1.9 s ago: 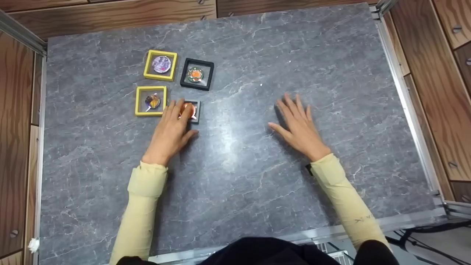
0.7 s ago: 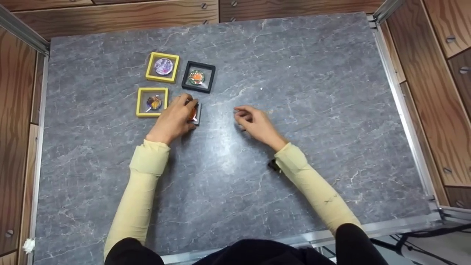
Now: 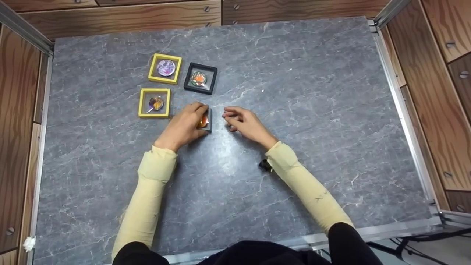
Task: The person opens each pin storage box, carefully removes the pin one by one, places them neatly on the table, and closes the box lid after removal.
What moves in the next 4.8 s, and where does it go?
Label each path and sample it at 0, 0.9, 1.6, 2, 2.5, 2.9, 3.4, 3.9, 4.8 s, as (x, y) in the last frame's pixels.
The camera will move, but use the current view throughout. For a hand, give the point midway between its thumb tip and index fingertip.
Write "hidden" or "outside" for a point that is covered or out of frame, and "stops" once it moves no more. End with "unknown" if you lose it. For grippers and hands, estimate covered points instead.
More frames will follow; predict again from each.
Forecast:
small gray pin box: (201, 120) (217, 128) (228, 134) (232, 134) (234, 136) (234, 137) (234, 138) (229, 139) (224, 138)
round orange pin: (202, 121) (216, 129) (226, 135) (231, 136) (233, 137) (232, 138) (233, 139) (228, 139) (225, 138)
left hand: (216, 123) (231, 132) (241, 136) (245, 137) (247, 140) (247, 141) (247, 142) (243, 142) (230, 136)
right hand: (232, 118) (234, 128) (239, 128) (243, 129) (245, 132) (244, 134) (246, 133) (245, 136) (235, 144)

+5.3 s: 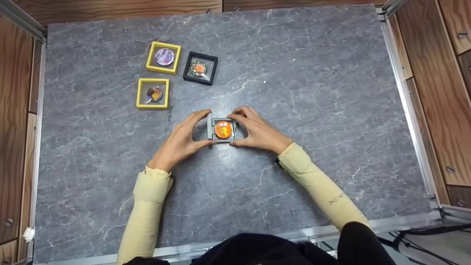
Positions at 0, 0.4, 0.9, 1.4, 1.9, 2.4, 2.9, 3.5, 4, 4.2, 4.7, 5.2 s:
round orange pin: (224, 130) (223, 130) (223, 130) (221, 131) (222, 131) (224, 131) (226, 132) (259, 129) (287, 127) (291, 125) stops
right hand: (236, 134) (236, 134) (232, 133) (222, 136) (223, 135) (225, 137) (229, 137) (259, 133) (287, 130) (290, 128) stops

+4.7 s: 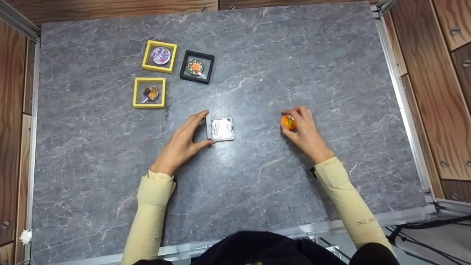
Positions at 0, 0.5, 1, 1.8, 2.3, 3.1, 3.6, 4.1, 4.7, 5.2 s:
left hand: (219, 130) (219, 130) (220, 130) (225, 131) (229, 131) (230, 132) (230, 133) (230, 133) (222, 114) (209, 80)
right hand: (288, 124) (290, 124) (289, 122) (249, 122) (234, 121) (235, 123) (237, 125) (237, 126) (236, 125) (237, 117)

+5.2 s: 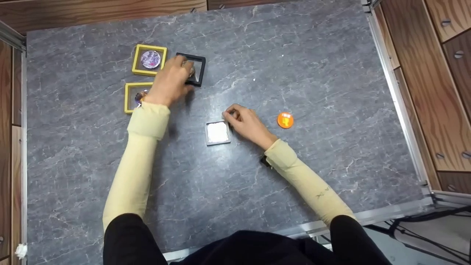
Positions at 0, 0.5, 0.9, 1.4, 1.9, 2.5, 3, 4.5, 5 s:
black pin box: (188, 70) (189, 70) (189, 71) (189, 72) (195, 79) (206, 86) (214, 93) (235, 141) (233, 138)
round green and orange pin: (188, 71) hidden hidden hidden hidden (202, 89) (209, 96) (231, 144) (230, 140)
left hand: (201, 82) (202, 78) (205, 77) (204, 75) (209, 84) (217, 91) (224, 99) (247, 143) (246, 140)
right hand: (231, 119) (228, 103) (223, 95) (219, 90) (221, 87) (224, 88) (232, 92) (242, 134) (242, 132)

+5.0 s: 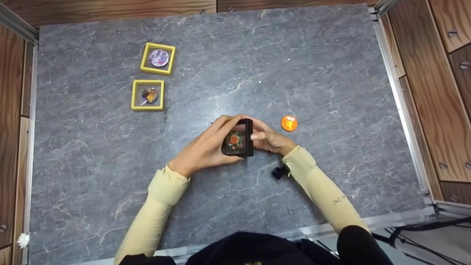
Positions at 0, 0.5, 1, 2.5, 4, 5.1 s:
black pin box: (237, 138) (233, 133) (228, 122) (219, 101) stops
round green and orange pin: (234, 140) (230, 135) (224, 125) (218, 102) stops
left hand: (249, 141) (244, 136) (234, 124) (211, 102) (215, 105) (216, 104)
right hand: (246, 133) (247, 129) (249, 120) (238, 106) (237, 100) (222, 112)

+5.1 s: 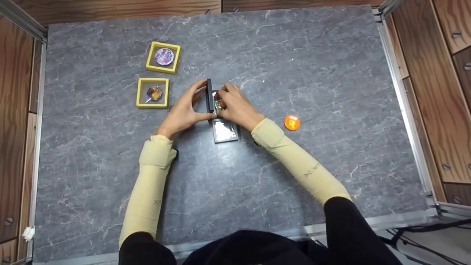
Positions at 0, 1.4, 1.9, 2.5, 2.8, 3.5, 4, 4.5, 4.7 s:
round green and orange pin: (221, 103) (286, 99) stops
left hand: (220, 103) (220, 103) (225, 103) (235, 105) (234, 104) (234, 106) (221, 104) (170, 98) (170, 99)
right hand: (225, 110) (285, 103) (262, 95) (244, 106) stops

